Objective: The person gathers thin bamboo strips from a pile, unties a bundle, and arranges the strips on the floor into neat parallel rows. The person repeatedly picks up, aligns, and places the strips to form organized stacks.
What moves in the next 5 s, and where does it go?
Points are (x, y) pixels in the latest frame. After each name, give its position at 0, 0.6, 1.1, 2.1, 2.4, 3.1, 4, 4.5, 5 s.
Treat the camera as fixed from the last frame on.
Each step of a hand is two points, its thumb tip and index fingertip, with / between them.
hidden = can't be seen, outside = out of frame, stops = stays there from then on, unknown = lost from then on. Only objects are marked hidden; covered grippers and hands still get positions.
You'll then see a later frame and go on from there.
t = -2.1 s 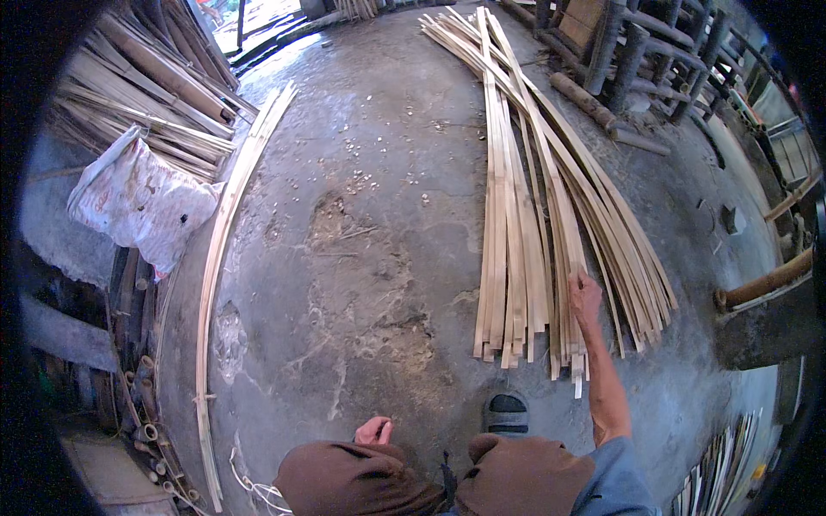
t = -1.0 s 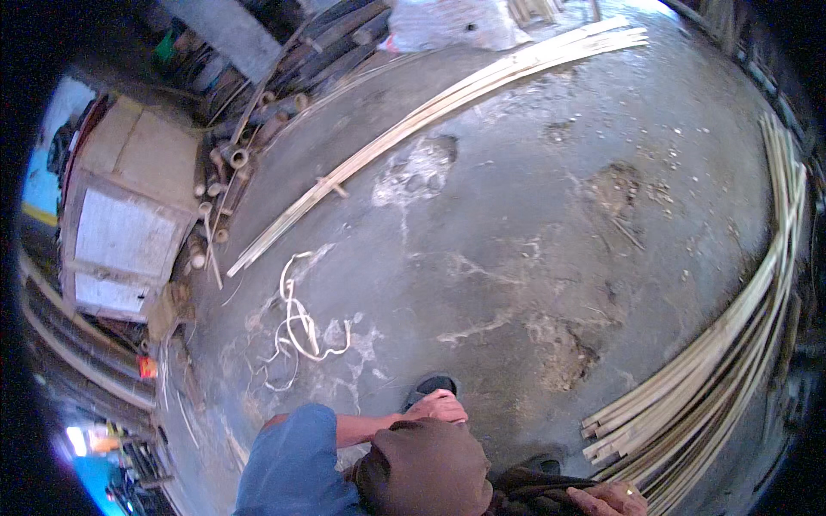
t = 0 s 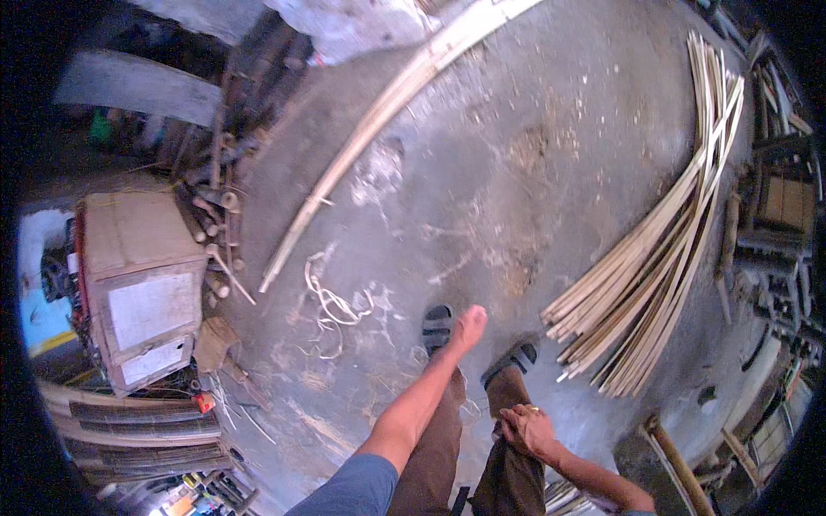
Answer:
left hand: (485, 314)/(482, 311) (379, 472)/(376, 469) (405, 441)/(404, 441) (415, 233)/(416, 243) (470, 194)/(469, 208) outside unknown
right hand: (502, 428)/(501, 414) (586, 426)/(583, 420) (633, 406)/(628, 416) (673, 162)/(678, 180) (622, 10)/(627, 19) outside outside unknown

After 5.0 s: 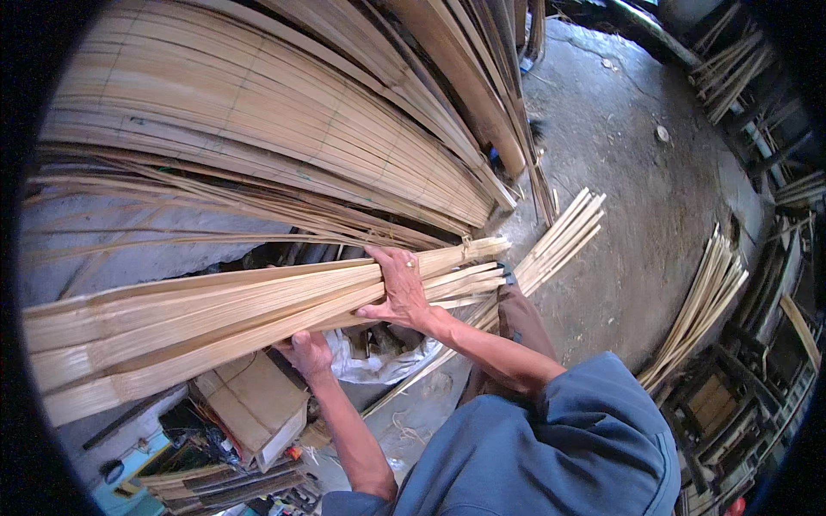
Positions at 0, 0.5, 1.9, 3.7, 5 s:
tied bundle of bamboo strips: (258, 297) (204, 264) (245, 145) (331, 387) (512, 334)
bundle of wide bamboo strips: (258, 335) (207, 301) (236, 181) hidden (491, 322)
left hand: (296, 335)/(264, 293) (303, 303)/(279, 287) (340, 253)/(318, 233) unknown
right hand: (359, 311)/(371, 247) (372, 98)/(411, 50) (420, 261)/(426, 201) outside (462, 457)/(460, 451)

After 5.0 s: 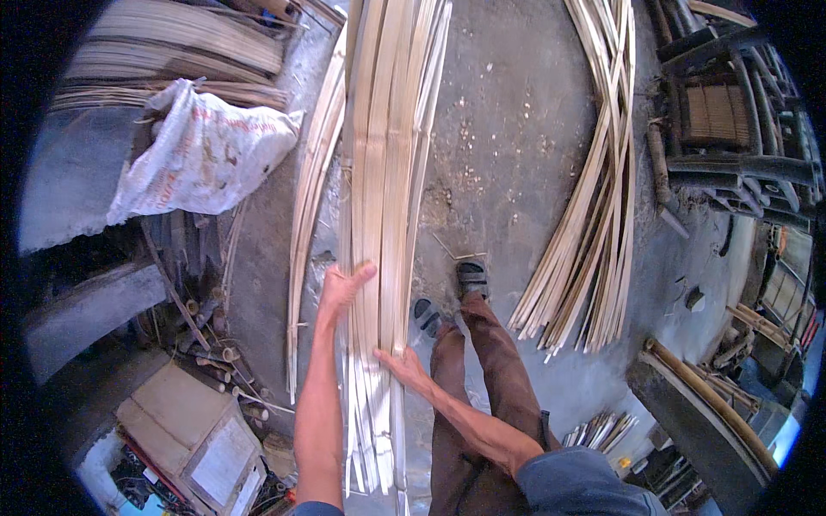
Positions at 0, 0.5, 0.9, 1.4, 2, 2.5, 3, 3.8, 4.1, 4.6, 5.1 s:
tied bundle of bamboo strips: (391, 168) (360, 222) (375, 202) (375, 202) (375, 202) (375, 202) (375, 202) (370, 243) (417, 222) (449, 243) (439, 219)
bundle of wide bamboo strips: (364, 174) (337, 243) (331, 238) stops
small bunch of pale bamboo strips: (413, 168) (374, 227) (395, 301) stops
left hand: (376, 271)/(370, 265) (351, 237)/(334, 229) (397, 368)/(395, 365) (422, 417)/(413, 421) (479, 467)/(472, 468) (432, 389)/(432, 391) (416, 349)/(410, 344) (386, 374)/(370, 373) (440, 366)/(421, 368) (448, 374)/(428, 373) (432, 362)/(415, 358)
right hand: (376, 355)/(378, 350) (365, 298)/(370, 292) (418, 339)/(418, 335) (485, 377)/(483, 372) (536, 459)/(538, 454) (498, 434)/(498, 431) (448, 328)/(447, 326) (424, 297)/(422, 291) (412, 284)/(408, 286) (438, 317)/(433, 316) (430, 283)/(419, 283)

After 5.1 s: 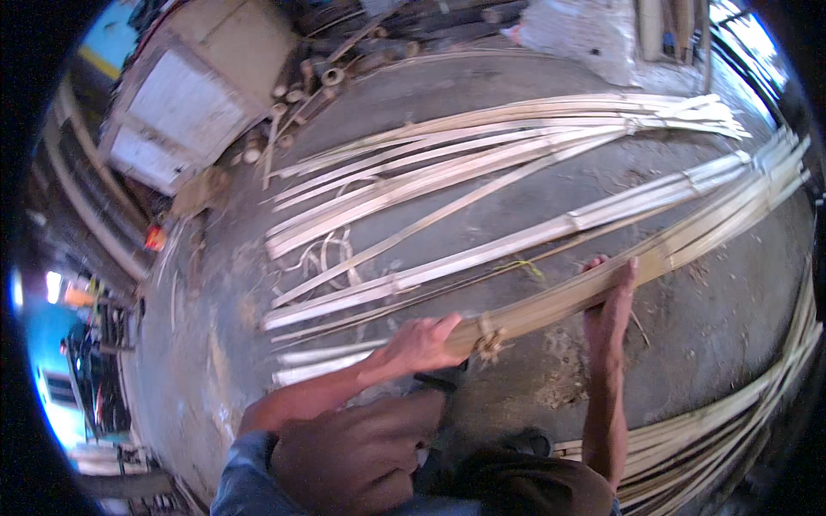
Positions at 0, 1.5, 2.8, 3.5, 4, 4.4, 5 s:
tied bundle of bamboo strips: (639, 262) (613, 252) (622, 252) (622, 252) (622, 252) (622, 252) (600, 218)
small bunch of pale bamboo strips: (555, 230) (555, 230) (566, 203) (589, 216) (509, 99) (494, 123) (490, 120)
left hand: (459, 358)/(451, 326) (431, 347)/(431, 315) (426, 266)/(420, 240) (406, 339)/(389, 323) (376, 232)/(361, 214) (432, 222)/(420, 195) (430, 305)/(425, 270)
right hand: (630, 261)/(601, 257) (533, 280)/(520, 289) (549, 298)/(546, 293) (564, 239)/(556, 227) (556, 265)/(551, 254) (570, 302)/(567, 300) (555, 261)/(543, 262)

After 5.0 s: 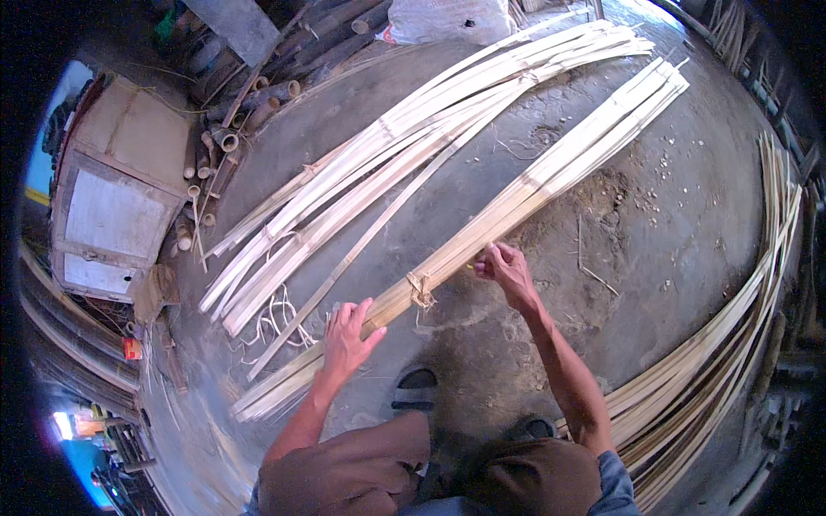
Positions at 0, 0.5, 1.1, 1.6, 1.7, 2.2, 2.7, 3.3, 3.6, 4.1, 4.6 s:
bundle of wide bamboo strips: (413, 157) (413, 157) (413, 157) (413, 157) (434, 136) (469, 136) (469, 126) (538, 249) (587, 253) (550, 290) (557, 284)
small bunch of pale bamboo strips: (385, 132) (379, 132) (385, 127) (394, 101) stops
bamboo binding tie: (527, 79) (527, 79) (527, 79) (527, 79) (527, 79) (550, 88) (560, 73) (572, 184) (630, 174) (592, 247) (595, 242)
left hand: (385, 331)/(369, 300) (367, 189)/(356, 175) (292, 208)/(284, 185) (393, 173)/(369, 141) (417, 172)/(390, 135) (426, 196)/(423, 139) (410, 189)/(409, 131) (410, 413)/(386, 357) (404, 385)/(425, 373) (428, 392)/(431, 388) (435, 402)/(430, 386)
right hand: (494, 249)/(484, 253) (534, 298)/(527, 299) (532, 295)/(525, 295) (520, 303)/(514, 301) (517, 309)/(512, 306) (522, 317)/(519, 315) (549, 297)/(543, 294) (494, 272)/(473, 272) (532, 279)/(499, 277) (605, 287)/(607, 278) (583, 247)/(591, 247)

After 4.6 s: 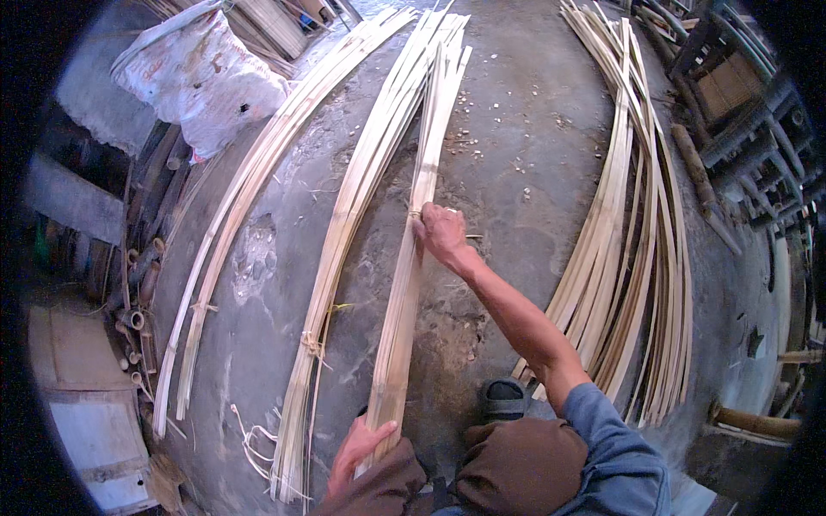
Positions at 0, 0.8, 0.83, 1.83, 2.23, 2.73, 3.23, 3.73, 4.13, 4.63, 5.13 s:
tied bundle of bamboo strips: (347, 217) (347, 217) (347, 217) (347, 217) (347, 217) (347, 217) (347, 217) (347, 217) (335, 219) (345, 225) (234, 217)
bundle of wide bamboo strips: (408, 271) (405, 291) (406, 289) (396, 289) (398, 274) (405, 250) (365, 305) (390, 303) (373, 290) stops
bamboo binding tie: (419, 214) (434, 222) (437, 221) (418, 226) (416, 217) (323, 310) (233, 411) (180, 479) (180, 479) (180, 479) hidden
left hand: (394, 427)/(387, 417) (397, 422)/(393, 418) (397, 422)/(393, 417) (396, 418)/(393, 415) (400, 425)/(393, 410) (396, 424)/(391, 416) (400, 423)/(396, 414) (333, 364)/(292, 344) (303, 372)/(287, 360) (320, 414)/(291, 397) (244, 381)/(214, 368)
right hand: (415, 225)/(424, 219) (456, 232)/(464, 244) (459, 230)/(468, 243) (450, 229)/(447, 226) (420, 222)/(431, 215) (351, 155)/(343, 157) (420, 317)/(410, 324) (419, 322)/(418, 329) (437, 327)/(453, 341) (331, 229)/(332, 232) (277, 248)/(278, 243)

